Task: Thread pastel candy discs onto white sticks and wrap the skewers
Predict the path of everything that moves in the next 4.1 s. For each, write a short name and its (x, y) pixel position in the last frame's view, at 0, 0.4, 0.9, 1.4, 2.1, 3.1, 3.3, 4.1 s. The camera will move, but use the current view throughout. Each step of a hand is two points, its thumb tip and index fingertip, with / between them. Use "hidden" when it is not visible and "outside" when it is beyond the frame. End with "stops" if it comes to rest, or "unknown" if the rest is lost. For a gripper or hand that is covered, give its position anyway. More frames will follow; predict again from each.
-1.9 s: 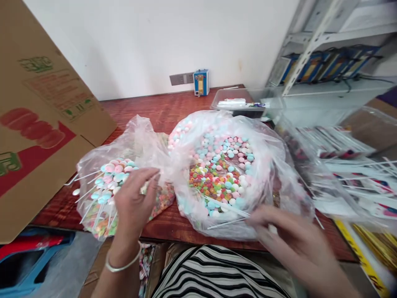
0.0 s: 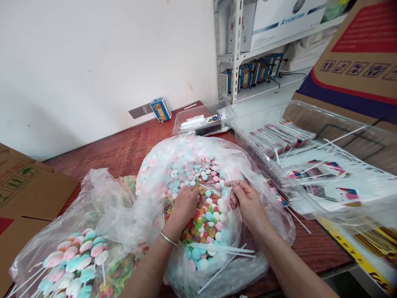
white stick: (220, 186) (223, 185) (224, 187) (216, 185) (194, 229) (206, 237) (212, 237) (213, 222)
blue candy disc: hidden hidden hidden (203, 181) (183, 215) (199, 229) (207, 231) (210, 219)
left hand: (198, 195)/(200, 198) (202, 179)/(204, 177) (207, 178)/(211, 174) (204, 184)/(203, 177) (188, 219)/(183, 212) (201, 236)/(200, 228) (204, 242)/(203, 225) (195, 201)/(198, 202)
right hand: (232, 182)/(227, 185) (232, 182)/(229, 191) (231, 184)/(228, 194) (221, 197)/(213, 189) (206, 247)/(195, 226) (210, 244)/(203, 236) (212, 234)/(214, 244) (215, 224)/(221, 235)

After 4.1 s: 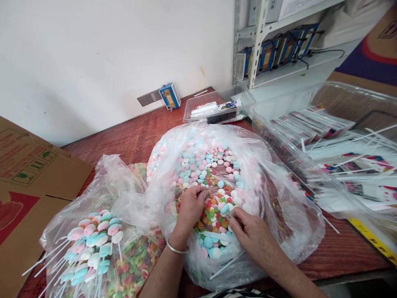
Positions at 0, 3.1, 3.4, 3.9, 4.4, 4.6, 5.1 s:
white stick: (228, 214) (201, 228) (224, 220) (219, 221) (215, 229) stops
blue candy disc: (225, 209) hidden (217, 211) (213, 214) (208, 222) stops
orange gummy ring: hidden hidden hidden hidden (191, 214) (194, 216) (204, 219)
left hand: (208, 191)/(211, 192) (187, 232)/(193, 218) (173, 216)/(178, 209) (182, 213)/(189, 210) (192, 213)/(193, 210) (194, 216)/(196, 212) (195, 210)/(202, 207)
right hand: (231, 216)/(236, 227) (204, 237)/(205, 235) (223, 227)/(223, 231) (222, 229)/(224, 237) (220, 235)/(219, 243) (219, 234)/(221, 244) (219, 233)/(216, 241)

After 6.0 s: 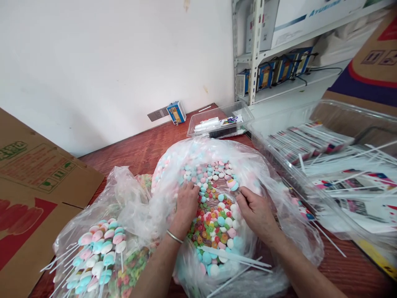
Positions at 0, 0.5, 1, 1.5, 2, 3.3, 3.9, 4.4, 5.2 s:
white stick: (237, 191) (235, 194) (234, 193) (229, 198) (227, 202) (231, 207) (227, 208) (198, 206) (204, 207)
blue candy disc: (234, 186) (232, 189) (231, 190) (226, 194) (224, 195) (226, 197) (222, 198) (207, 215) (210, 215)
orange gummy ring: (233, 184) (230, 186) (229, 187) (224, 191) (222, 192) (224, 195) (221, 196) (205, 214) (208, 213)
pink candy disc: (231, 182) (229, 185) (228, 186) (222, 190) (221, 191) (223, 193) (219, 194) (204, 212) (207, 211)
pale pink candy disc: hidden hidden hidden (202, 200) (214, 200) (215, 203) (211, 206) (185, 196) (198, 199)
left hand: (195, 193)/(200, 193) (182, 186)/(185, 184) (187, 193)/(192, 186) (202, 201)/(203, 199) (206, 212)/(214, 198) (212, 204)/(215, 198) (214, 210)/(214, 201) (186, 197)/(187, 192) (197, 202)/(198, 195)
right hand: (237, 193)/(243, 203) (234, 196)/(239, 206) (234, 196)/(239, 206) (225, 200)/(227, 208) (218, 204)/(218, 205) (217, 207)/(217, 202) (217, 209)/(216, 208) (212, 221)/(216, 234) (210, 220)/(213, 231)

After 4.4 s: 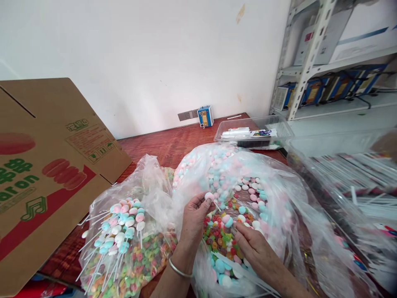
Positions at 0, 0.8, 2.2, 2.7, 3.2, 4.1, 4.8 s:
white stick: (221, 211) (226, 214) (251, 201) (238, 208) (228, 214) (225, 217) (227, 217)
blue candy disc: (229, 223) (231, 223) (254, 204) (243, 212) (234, 220) stops
orange gummy ring: (227, 220) (230, 221) (252, 202) (241, 210) (232, 218) stops
pink candy disc: (226, 219) (228, 219) (250, 200) (239, 209) (230, 217) stops
pale pink candy disc: (209, 197) (220, 203) (244, 194) (233, 203) (224, 211) (221, 214) (223, 214)
left hand: (211, 198)/(211, 193) (220, 207)/(221, 200) (205, 192)/(212, 191) (203, 210)/(208, 210) (202, 213)/(208, 214) (203, 212)/(205, 209) (210, 227)/(217, 226)
right hand: (234, 230)/(236, 245) (231, 229)/(232, 241) (255, 213)/(255, 223) (247, 221)/(250, 231) (241, 226)/(244, 238) (239, 228)/(243, 240) (239, 227)/(246, 241)

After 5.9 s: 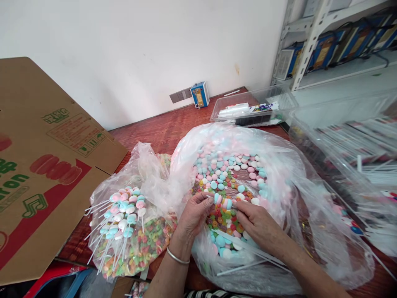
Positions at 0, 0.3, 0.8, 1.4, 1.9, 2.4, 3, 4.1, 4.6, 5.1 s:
white stick: (223, 201) (230, 209) (235, 203) (224, 196) (230, 205) (235, 205) (255, 191) (261, 187) stops
blue candy disc: (230, 204) (228, 207) (231, 198) (229, 202) (226, 202) (233, 201) (254, 185) stops
orange gummy ring: (227, 204) (225, 206) (230, 197) (227, 200) (224, 200) (232, 199) (253, 182) (258, 179) (256, 180) (255, 181)
pink candy disc: (225, 203) (223, 204) (228, 195) (226, 199) (223, 198) (231, 197) (252, 180) (257, 177) (255, 178) (254, 179)
pale pink candy disc: (220, 199) (221, 203) (225, 190) (221, 194) (220, 193) (230, 193) (249, 174) (255, 171) stops
blue candy disc: (216, 199) (218, 200) (222, 188) (219, 191) (217, 190) (229, 190) (248, 171) (254, 167) (252, 168) (250, 169)
left hand: (214, 199)/(215, 197) (217, 200)/(216, 200) (198, 183)/(203, 183) (214, 188)/(211, 185) (215, 181)/(219, 180) unknown
right hand: (237, 210)/(236, 219) (234, 213)/(233, 222) (236, 205)/(242, 215) (235, 208)/(237, 218) (233, 209)/(231, 218) (235, 205)/(231, 212) (254, 191)/(252, 199) (258, 188)/(258, 197) (258, 190)/(261, 200) (256, 191)/(258, 200)

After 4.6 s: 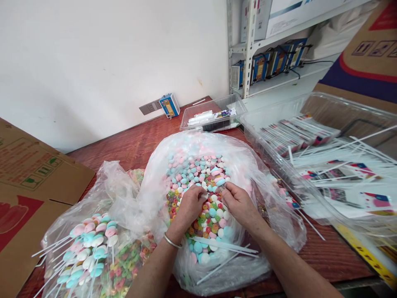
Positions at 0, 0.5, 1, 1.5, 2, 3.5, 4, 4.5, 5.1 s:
white stick: (223, 187) (222, 188) (219, 192) (214, 192) (198, 201) (203, 212) (207, 211) (201, 213) (192, 234)
blue candy disc: (221, 182) (220, 183) (215, 185) (211, 188) (202, 205) (202, 207) (206, 207) (200, 203) (198, 225)
orange gummy ring: (220, 180) (219, 181) (214, 183) (210, 185) (201, 203) (200, 205) (205, 205) hidden hidden
pink candy disc: (218, 179) (218, 180) (213, 181) (209, 184) (199, 202) (199, 204) (203, 203) hidden hidden
pale pink candy disc: (216, 173) (216, 174) (210, 176) (206, 179) (194, 197) (195, 199) (200, 199) hidden hidden
blue candy disc: (215, 171) (214, 171) (209, 173) (204, 176) (192, 194) (193, 196) (199, 196) hidden hidden
white candy disc: hidden (206, 196) (208, 195) (202, 195) (180, 188) (186, 189) (195, 191) hidden hidden
blue candy disc: hidden hidden hidden hidden hidden (185, 186) (192, 188) (182, 197) (168, 212)
left hand: (204, 197)/(208, 197) (205, 199)/(206, 195) (213, 198)/(208, 192) (206, 196)/(202, 192) (183, 190)/(179, 186) (181, 181)/(186, 182) (190, 189)/(196, 185) (174, 187)/(183, 185) (163, 205)/(171, 201)
right hand: (222, 190)/(225, 198) (220, 190)/(223, 198) (212, 195)/(209, 194) (213, 196)/(212, 202) (207, 209)/(214, 221) (204, 213)/(205, 222) (206, 212)/(205, 215) (204, 218)/(202, 213) (199, 229)/(195, 225)

